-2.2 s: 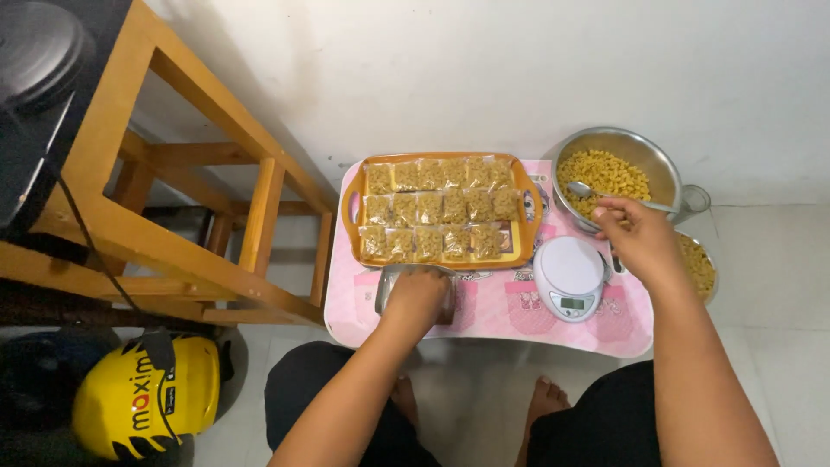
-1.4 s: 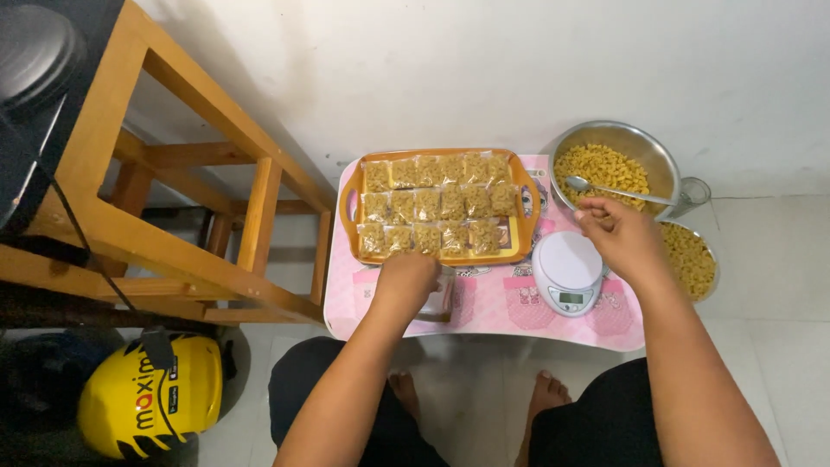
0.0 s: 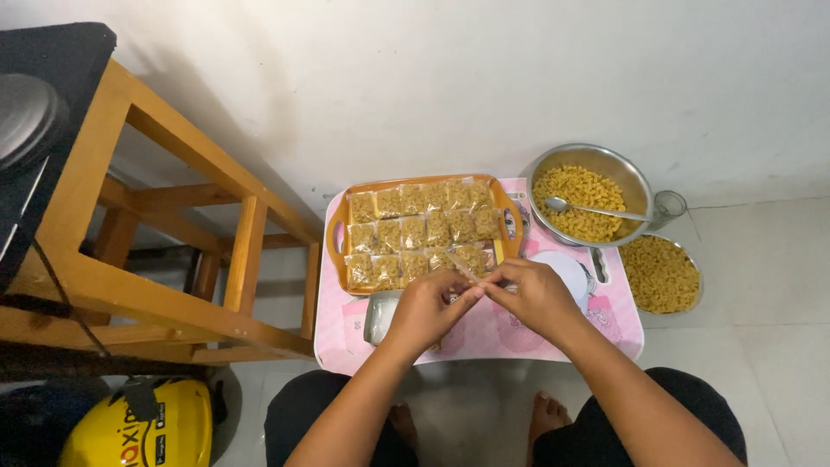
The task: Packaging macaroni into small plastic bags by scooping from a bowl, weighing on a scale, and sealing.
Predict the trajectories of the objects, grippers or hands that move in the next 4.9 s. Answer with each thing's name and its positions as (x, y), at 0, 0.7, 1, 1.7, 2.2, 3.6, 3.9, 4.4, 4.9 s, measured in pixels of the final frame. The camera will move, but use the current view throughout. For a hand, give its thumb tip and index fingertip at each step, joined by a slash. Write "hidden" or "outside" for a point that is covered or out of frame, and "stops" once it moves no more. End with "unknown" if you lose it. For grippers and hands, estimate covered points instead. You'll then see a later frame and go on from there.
long metal spoon: (597, 210) (597, 210) (597, 210) (597, 210) (597, 210) (597, 210) (597, 210) (597, 217) (612, 200)
left hand: (480, 297)/(466, 293) (471, 288)/(473, 295) (471, 283)/(475, 297) (487, 304)/(474, 250) (482, 295)/(470, 255) (477, 297)/(476, 262) (484, 296)/(480, 261) (478, 269)/(465, 237) (483, 276)/(469, 244)
right hand: (486, 289)/(488, 289) (482, 286)/(479, 283) (484, 284)/(480, 283) (491, 282)/(486, 277) (481, 285)/(479, 283) (473, 291)/(477, 288) (475, 292)/(479, 282) (622, 226)/(638, 217) (639, 200)/(645, 205)

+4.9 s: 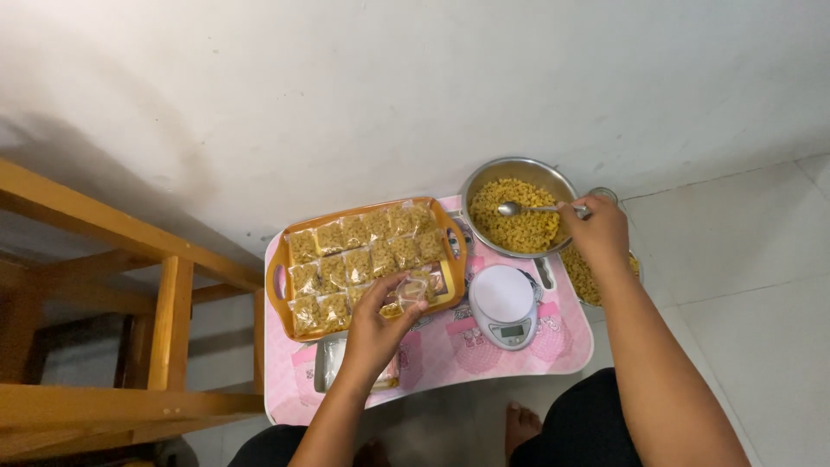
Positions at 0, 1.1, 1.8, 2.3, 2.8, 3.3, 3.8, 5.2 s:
long metal spoon: (543, 209) (535, 212) (515, 219) (479, 248) (544, 218) (542, 218) (534, 216) (470, 265)
right hand: (568, 205)/(575, 209) (560, 208)/(558, 210) (550, 209)/(540, 209) (503, 240)/(493, 240) (565, 216)/(562, 216) (572, 215)/(567, 215) (565, 215)/(558, 214) (499, 257)/(490, 255)

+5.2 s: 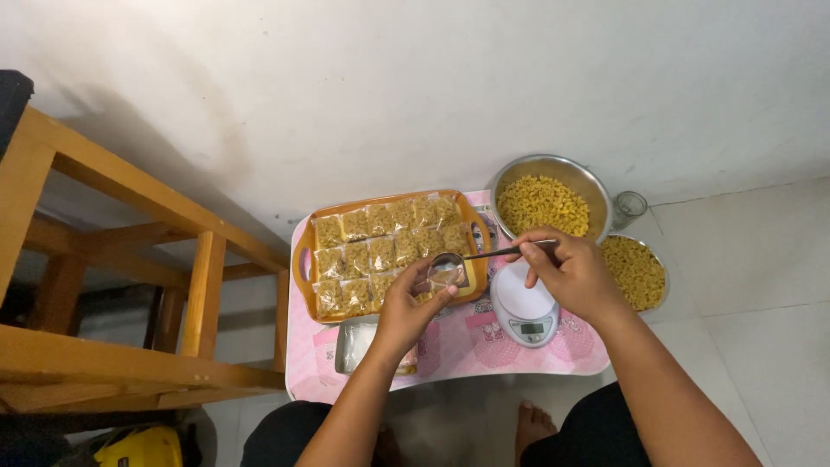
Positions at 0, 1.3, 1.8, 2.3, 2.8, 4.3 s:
long metal spoon: (497, 253) (566, 212) (536, 223) (538, 215) (559, 217) (544, 209)
right hand: (526, 247)/(517, 245) (598, 210)/(591, 209) (571, 212)/(560, 211) (571, 212)/(562, 208) (586, 213)/(587, 213) (582, 207)/(570, 205)

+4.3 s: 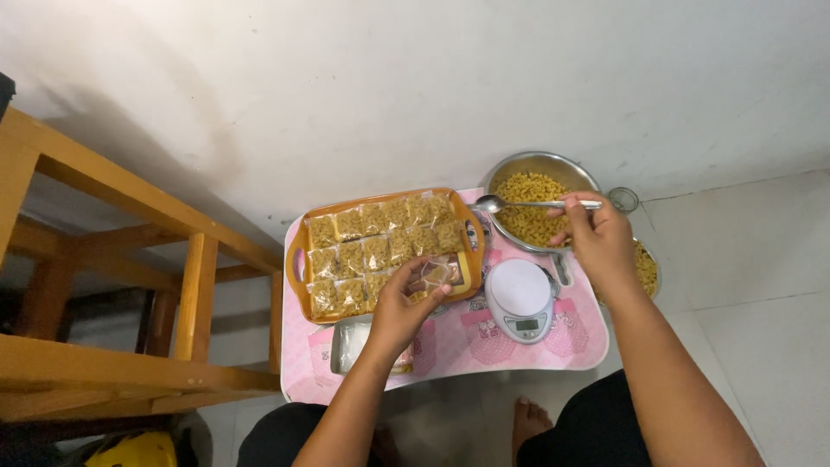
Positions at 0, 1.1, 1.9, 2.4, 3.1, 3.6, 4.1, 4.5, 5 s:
long metal spoon: (537, 205) (557, 210) (527, 217) (556, 213) (558, 211) (523, 226) (542, 206) (551, 213) (556, 214)
right hand: (575, 202)/(563, 200) (591, 206)/(585, 206) (559, 209)/(547, 209) (573, 211)/(570, 212) (591, 209)/(585, 209) (557, 212)/(549, 212) (576, 205)/(564, 202) (576, 208)/(575, 207) (588, 211)/(579, 210)

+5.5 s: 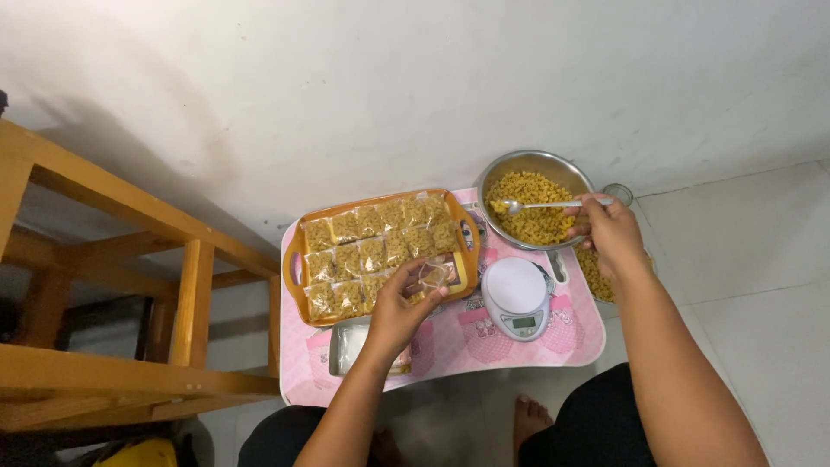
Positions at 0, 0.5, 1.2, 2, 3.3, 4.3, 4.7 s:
long metal spoon: (554, 205) (489, 246) (556, 209) (546, 214) (504, 228) (546, 210) (552, 204)
right hand: (590, 198)/(581, 198) (515, 234)/(506, 235) (578, 207)/(574, 207) (572, 209)/(565, 209) (534, 222)/(523, 221) (575, 207)/(566, 205) (585, 201)/(580, 199)

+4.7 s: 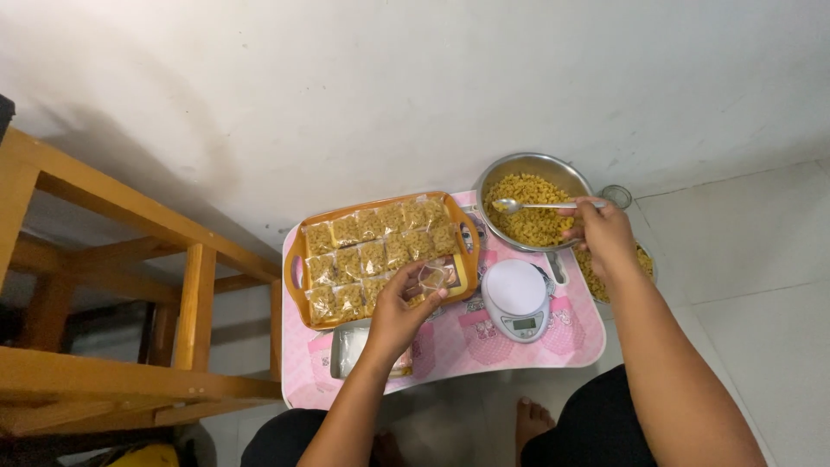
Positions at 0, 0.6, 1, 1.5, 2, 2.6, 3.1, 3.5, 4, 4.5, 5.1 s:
long metal spoon: (550, 205) (487, 246) (553, 205) (539, 216) (550, 209) (485, 252) (560, 212) (557, 218) (560, 211) (514, 229) (546, 201)
right hand: (583, 202)/(578, 200) (515, 238)/(506, 237) (582, 203)/(574, 202) (567, 209)/(564, 209) (581, 204)/(575, 203) (509, 243)/(501, 244) (581, 210)/(576, 209) (585, 215)/(579, 214) (595, 208)/(582, 207) (550, 217)/(541, 216) (582, 200)/(571, 198)

